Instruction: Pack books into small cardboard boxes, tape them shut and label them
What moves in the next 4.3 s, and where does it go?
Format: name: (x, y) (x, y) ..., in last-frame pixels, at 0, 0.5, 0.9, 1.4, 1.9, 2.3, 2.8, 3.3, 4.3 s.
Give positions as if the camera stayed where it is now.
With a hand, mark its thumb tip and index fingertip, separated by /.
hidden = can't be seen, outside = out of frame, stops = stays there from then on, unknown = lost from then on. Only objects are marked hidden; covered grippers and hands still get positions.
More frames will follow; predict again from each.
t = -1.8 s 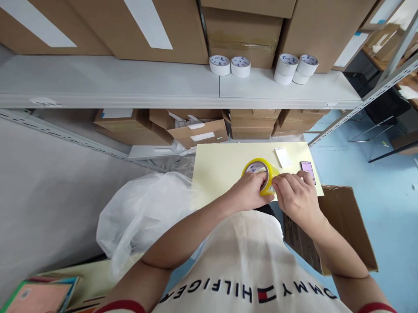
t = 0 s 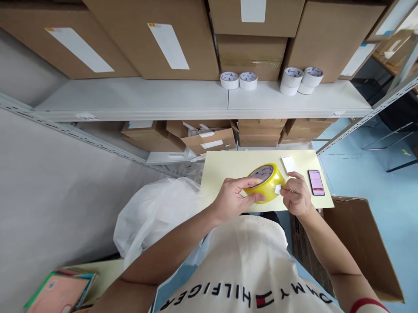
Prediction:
yellow packing tape roll: (265, 183) (255, 165) (258, 185) (258, 181) (257, 198) (250, 196) (246, 195) (238, 198) (254, 189)
red and blue tape dispenser: (269, 189) (269, 189) (269, 189) (269, 189) (269, 189) (269, 189) (263, 189) (266, 185) (274, 173)
left hand: (267, 194)/(264, 182) (261, 176)/(259, 166) (257, 177)/(258, 178) (255, 181)/(252, 174) (253, 185)/(252, 185) (244, 190)/(240, 189) (238, 186)/(236, 187) (231, 186)/(229, 189) (248, 172)/(245, 175)
right hand: (283, 193)/(276, 197) (273, 179)/(267, 183) (265, 164)/(260, 168) (256, 194)/(264, 175) (263, 199)/(257, 183) (272, 189)/(275, 189) (271, 190)/(274, 191) unknown

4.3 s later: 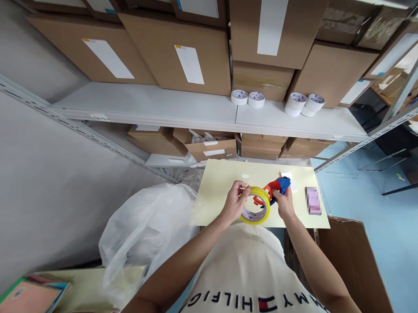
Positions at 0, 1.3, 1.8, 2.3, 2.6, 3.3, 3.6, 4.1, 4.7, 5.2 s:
yellow packing tape roll: (254, 205) (263, 211) (261, 207) (263, 201) (265, 195) (269, 203) (268, 207) (264, 199) (260, 204) (260, 207)
red and blue tape dispenser: (274, 190) (276, 205) (275, 205) (277, 201) (279, 200) (283, 198) (279, 201) (273, 189) (269, 191) (268, 194)
left hand: (250, 187)/(246, 189) (262, 186)/(257, 193) (260, 187)/(255, 191) (260, 183)/(256, 186) (260, 179)/(256, 182) (271, 204)/(270, 195) (271, 206)/(271, 198) (266, 207)/(268, 201) (265, 212)/(261, 196) (271, 222)/(262, 202)
right hand: (272, 190)/(276, 185) (280, 201)/(275, 199) (276, 205)/(274, 202) (278, 206)/(276, 199) unknown

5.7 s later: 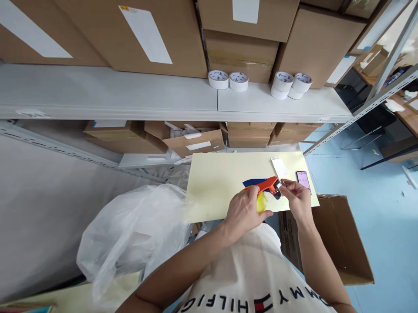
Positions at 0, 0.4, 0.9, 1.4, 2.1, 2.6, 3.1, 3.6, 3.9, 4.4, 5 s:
yellow packing tape roll: (259, 201) (258, 199) (258, 194) (263, 190) (272, 182) (272, 105) (261, 99) (265, 99) stops
red and blue tape dispenser: (266, 186) (265, 185) (269, 181) (277, 181) (275, 171) (276, 94) (265, 92) (269, 91) stops
left hand: (268, 211)/(259, 195) (266, 209)/(258, 194) (267, 207)/(256, 189) (266, 194)/(256, 182) (259, 167)/(261, 174) (270, 111)/(257, 100) (257, 99)/(248, 94) (234, 190)/(233, 187) (200, 258)/(197, 246) outside unknown
right hand: (279, 186)/(284, 193) (280, 180)/(286, 187) (287, 174)/(292, 180) (291, 178)/(266, 180) (276, 184)/(273, 177) (278, 106)/(278, 106) (265, 99)/(268, 97) (259, 171)/(257, 165) (232, 216)/(231, 212) outside unknown

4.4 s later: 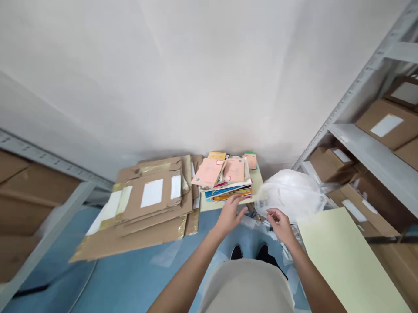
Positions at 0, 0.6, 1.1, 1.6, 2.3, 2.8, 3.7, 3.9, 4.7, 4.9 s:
small pink book with landscape cover: (208, 172) (208, 172) (211, 182) (225, 188) (336, 245) (401, 304) (401, 295) (406, 303) outside outside
left hand: (246, 207)/(247, 199) (190, 176)/(195, 177) (197, 191)/(200, 189) (213, 208)/(215, 198) (339, 274)/(339, 254) (403, 302)/(395, 299) (387, 271)/(374, 274) (391, 280)/(379, 285) (405, 301)/(387, 295) (411, 310)/(393, 302)
right hand: (267, 214)/(266, 212) (213, 191)/(213, 176) (218, 185)/(222, 177) (228, 200)/(235, 197) (321, 270)/(321, 259) outside outside outside outside outside

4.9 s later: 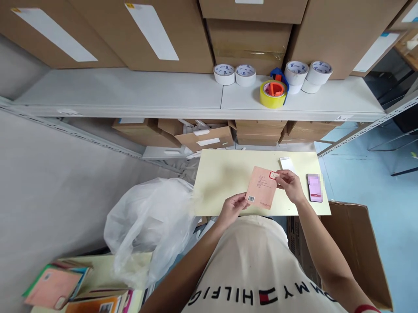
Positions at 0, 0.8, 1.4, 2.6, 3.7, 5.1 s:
small pink book with landscape cover: (262, 188) (267, 187) (265, 192) (212, 178) (209, 161) hidden
left hand: (249, 199)/(250, 194) (256, 195)/(258, 193) (257, 197)/(256, 198) (209, 190)/(207, 182) (206, 174)/(205, 165) (270, 91)/(265, 85)
right hand: (275, 177)/(276, 174) (280, 175)/(278, 177) (273, 177)/(269, 174) (217, 186)/(221, 182) (210, 171)/(214, 169) (276, 91)/(277, 87)

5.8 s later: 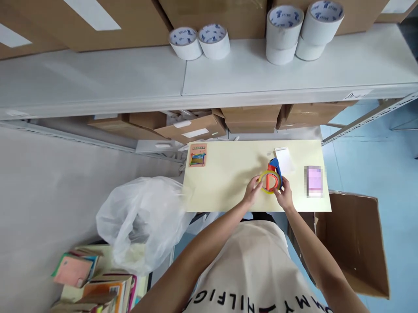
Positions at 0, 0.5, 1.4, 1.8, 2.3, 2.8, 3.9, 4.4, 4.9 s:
yellow packing tape roll: (270, 182) (268, 183) (264, 188) stops
white foam wrapping sheet: hidden hidden hidden hidden hidden hidden outside (130, 215) (213, 195)
left hand: (263, 180)/(262, 176) (264, 183)/(262, 177) (145, 243)/(149, 235) (148, 239)/(152, 232) (156, 236)/(157, 227) (146, 235)/(155, 229) outside (87, 213)/(72, 197) (212, 200)/(210, 185)
right hand: (273, 187)/(279, 176) (272, 187)/(278, 178) (170, 217)/(166, 216) (150, 223)/(146, 223) (159, 223)/(164, 221) (155, 230)/(156, 233) unknown

